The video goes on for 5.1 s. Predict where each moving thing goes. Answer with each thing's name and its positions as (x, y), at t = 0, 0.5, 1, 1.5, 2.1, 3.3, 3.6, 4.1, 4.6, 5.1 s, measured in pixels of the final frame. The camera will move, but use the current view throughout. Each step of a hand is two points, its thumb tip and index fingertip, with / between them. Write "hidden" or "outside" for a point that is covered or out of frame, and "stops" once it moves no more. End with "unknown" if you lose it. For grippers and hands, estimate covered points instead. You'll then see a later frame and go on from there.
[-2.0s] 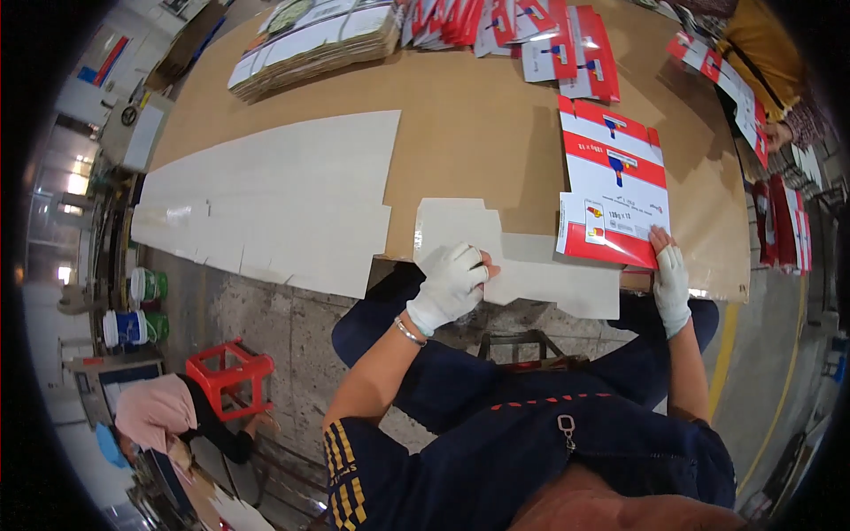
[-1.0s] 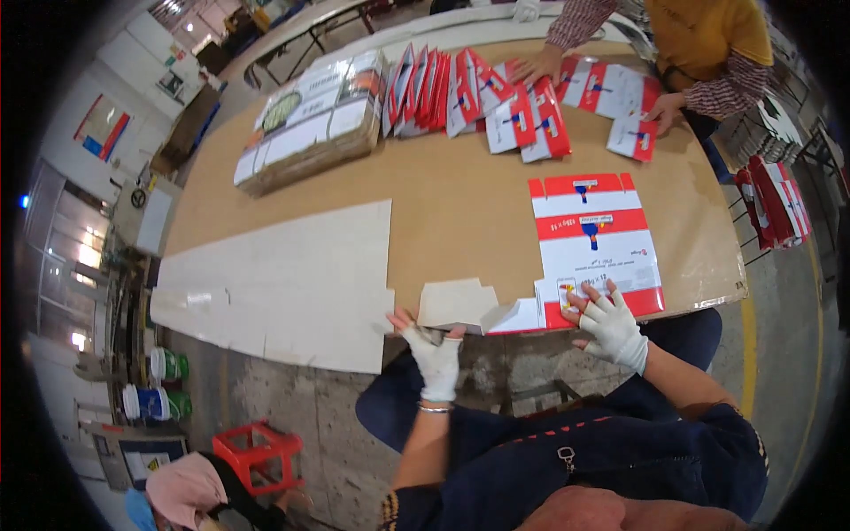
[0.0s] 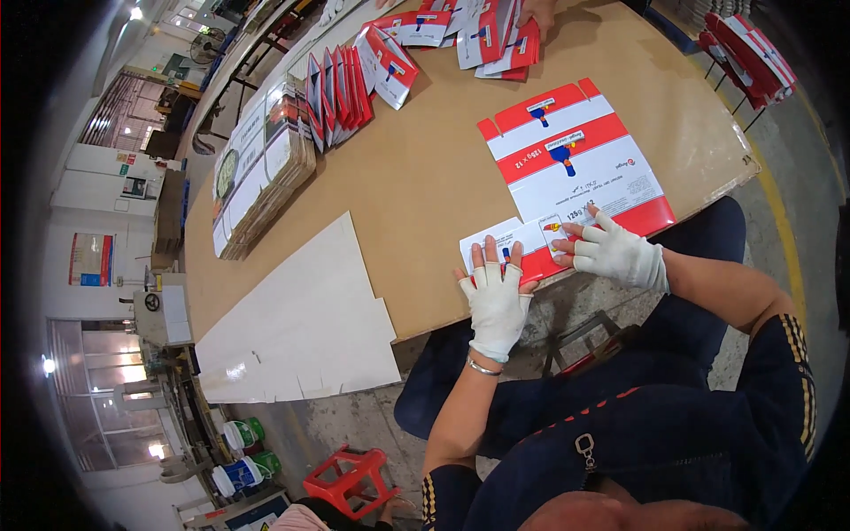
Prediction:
red and white printed carton blank: (576, 182) (579, 176) (569, 154) (500, 22) (397, 68) (385, 78) stops
red and white printed carton blank: hidden hidden hidden hidden (340, 303) (380, 279) (521, 228) (572, 210) (570, 189) (603, 181)
left hand: (533, 285)/(515, 244) (533, 254)/(494, 211) (594, 289)/(546, 244) (444, 319)/(400, 296) unknown
right hand: (588, 267)/(561, 257) (594, 276)/(565, 259) (637, 260)/(634, 236) (584, 34)/(591, 37) (430, 65)/(436, 65) (511, 318)/(496, 300) (608, 267)/(594, 272) (664, 255)/(656, 230) (654, 230)/(673, 168) (632, 270)/(631, 258)

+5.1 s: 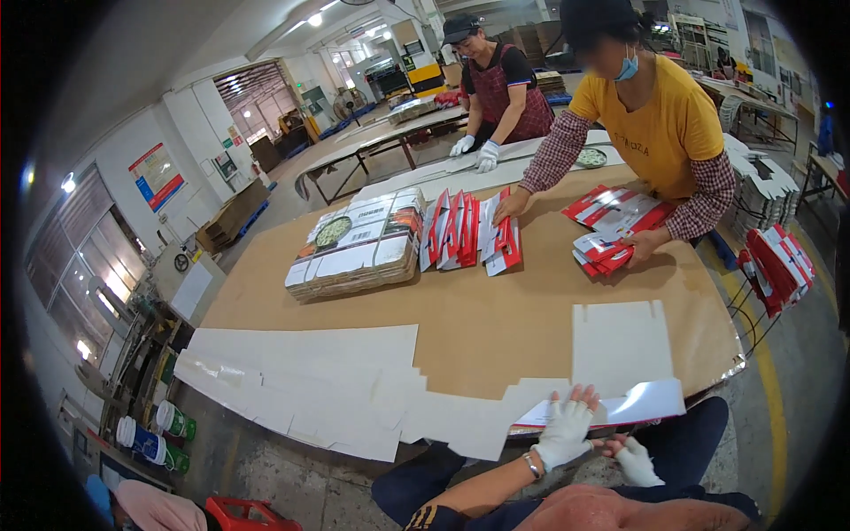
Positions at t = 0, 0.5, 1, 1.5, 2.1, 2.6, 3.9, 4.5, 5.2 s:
red and white printed carton blank: (614, 372) (598, 337) (576, 369) (585, 365) (585, 373) (586, 365) (587, 357) (485, 245) (480, 246)
red and white printed carton blank: hidden hidden hidden hidden hidden hidden hidden (364, 389) (555, 388)
left hand: (596, 435)/(594, 393) (598, 449)/(602, 406) (491, 451)/(501, 441) (530, 435)/(516, 403) (476, 429)/(423, 411) (520, 432)/(524, 399) (575, 451)/(559, 410) (392, 463)/(381, 440) (480, 457)/(489, 424)
right hand: (615, 443)/(617, 436) (629, 394)/(627, 376) (630, 397)/(621, 377) (599, 431)/(586, 402) (584, 444)/(572, 414) (592, 420)/(565, 406) (618, 433)/(621, 420) (510, 249)/(515, 246) (621, 410)/(613, 404)

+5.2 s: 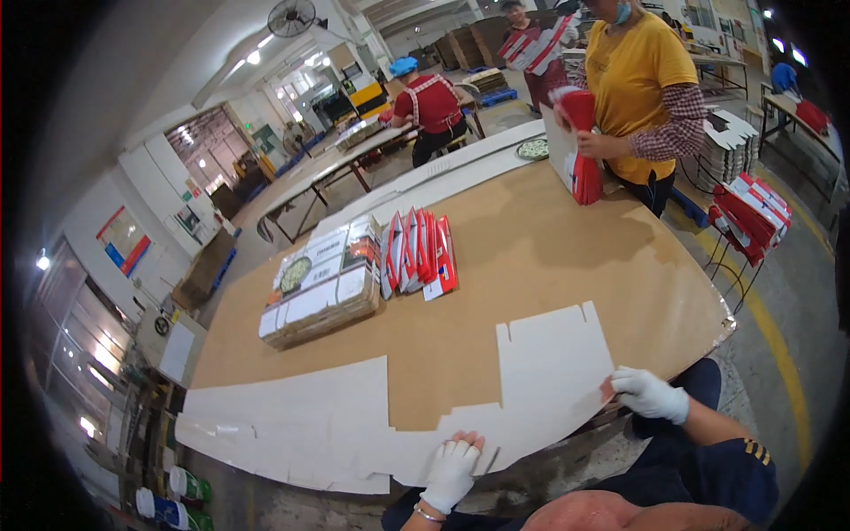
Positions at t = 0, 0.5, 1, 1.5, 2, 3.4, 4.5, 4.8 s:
red and white printed carton blank: (545, 392) (574, 377) (585, 366) (621, 328) (547, 371) (556, 367) stops
left hand: (484, 471)/(485, 438) (528, 443)/(529, 427) (569, 425)/(565, 388) (603, 439)/(591, 391) (481, 468)/(487, 453) (460, 464)/(426, 436) (522, 439)/(511, 407) (527, 427)/(505, 395)
right hand: (617, 401)/(607, 397) (643, 407)/(642, 387) (635, 415)/(655, 390) (626, 379)/(625, 361) (619, 384)/(602, 371) (572, 441)/(552, 417) (574, 429)/(547, 421) (578, 432)/(551, 420)

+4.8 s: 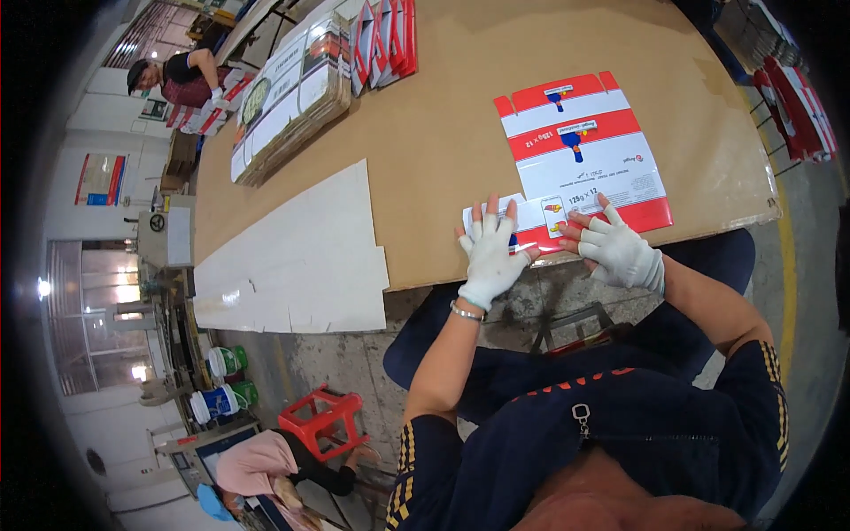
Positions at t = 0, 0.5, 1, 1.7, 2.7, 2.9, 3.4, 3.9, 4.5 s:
red and white printed carton blank: (579, 173) (585, 173) (470, 33) (431, 45) stops
red and white printed carton blank: hidden hidden (349, 248) (542, 207) (613, 167) (656, 190) (561, 166) (588, 146) (590, 176)
left hand: (536, 247)/(510, 204) (573, 287)/(542, 231) (399, 324)/(371, 302) (501, 310)/(488, 256) (597, 254)/(593, 209) (617, 279)/(629, 228) (558, 308)/(550, 255) (492, 264)/(494, 247) (474, 292)/(454, 251)
right hand: (594, 264)/(566, 244) (624, 277)/(633, 244) (494, 34)/(493, 30) (635, 249)/(618, 248) (646, 262)/(660, 254) (624, 259)/(620, 253) (636, 224)/(628, 192) (654, 214)/(641, 182) (584, 274)/(572, 236)

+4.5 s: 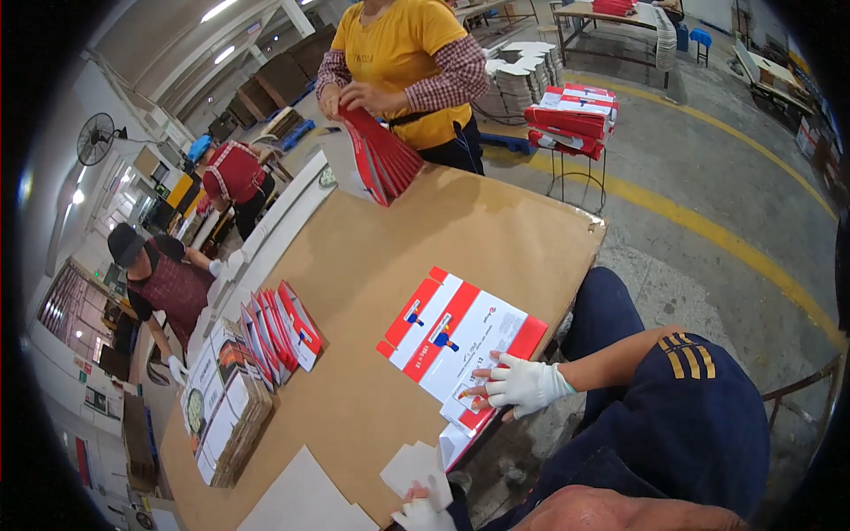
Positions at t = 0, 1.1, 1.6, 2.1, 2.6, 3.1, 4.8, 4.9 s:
red and white printed carton blank: (458, 356) (465, 353) (465, 352) (463, 352) (466, 351) (472, 354) (303, 325) (303, 325)
red and white printed carton blank: hidden hidden hidden hidden hidden (318, 522) (448, 385) (449, 382)
left hand: (449, 493)/(410, 476) (478, 438)/(445, 416) (469, 426)/(431, 408) (477, 443)/(443, 417) (476, 438)/(438, 419) (456, 402)/(418, 397) (454, 453)/(438, 438) (454, 446)/(436, 432)
right hand: (507, 420)/(474, 407) (512, 395)/(481, 404) (521, 401)/(485, 405) (500, 401)/(473, 405) (507, 407)/(481, 410) (533, 424)/(519, 417) (547, 326)/(534, 322) (550, 331)/(536, 325)

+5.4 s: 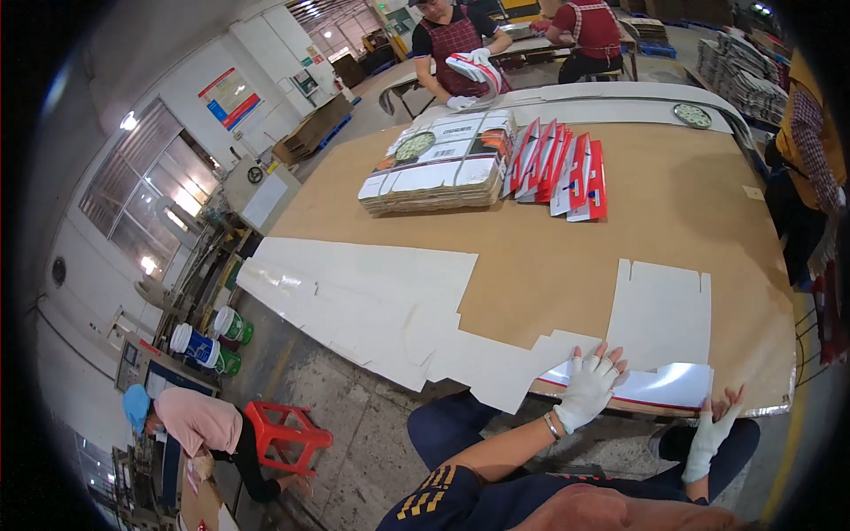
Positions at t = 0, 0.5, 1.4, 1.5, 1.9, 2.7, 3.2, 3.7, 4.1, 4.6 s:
red and white printed carton blank: (647, 342) (661, 358) (715, 359) (683, 348) (643, 338) (643, 344) (642, 344) (648, 343) stops
left hand: (614, 386)/(620, 358) (629, 429)/(643, 375) (625, 444)/(651, 398) (631, 448)/(656, 401) (536, 417)/(551, 395) (549, 424)/(551, 373) (525, 362)/(507, 347) (571, 405)/(582, 362) (569, 397)/(580, 359) (595, 361)/(583, 309)
right hand: (706, 402)/(741, 384) (639, 437)/(645, 423) (681, 407)/(690, 392) (666, 406)/(682, 380) (689, 387)/(683, 362) (616, 424)/(614, 388) (613, 424)/(612, 388) (626, 407)/(610, 385) (621, 414)/(606, 396) (626, 411)/(609, 393)

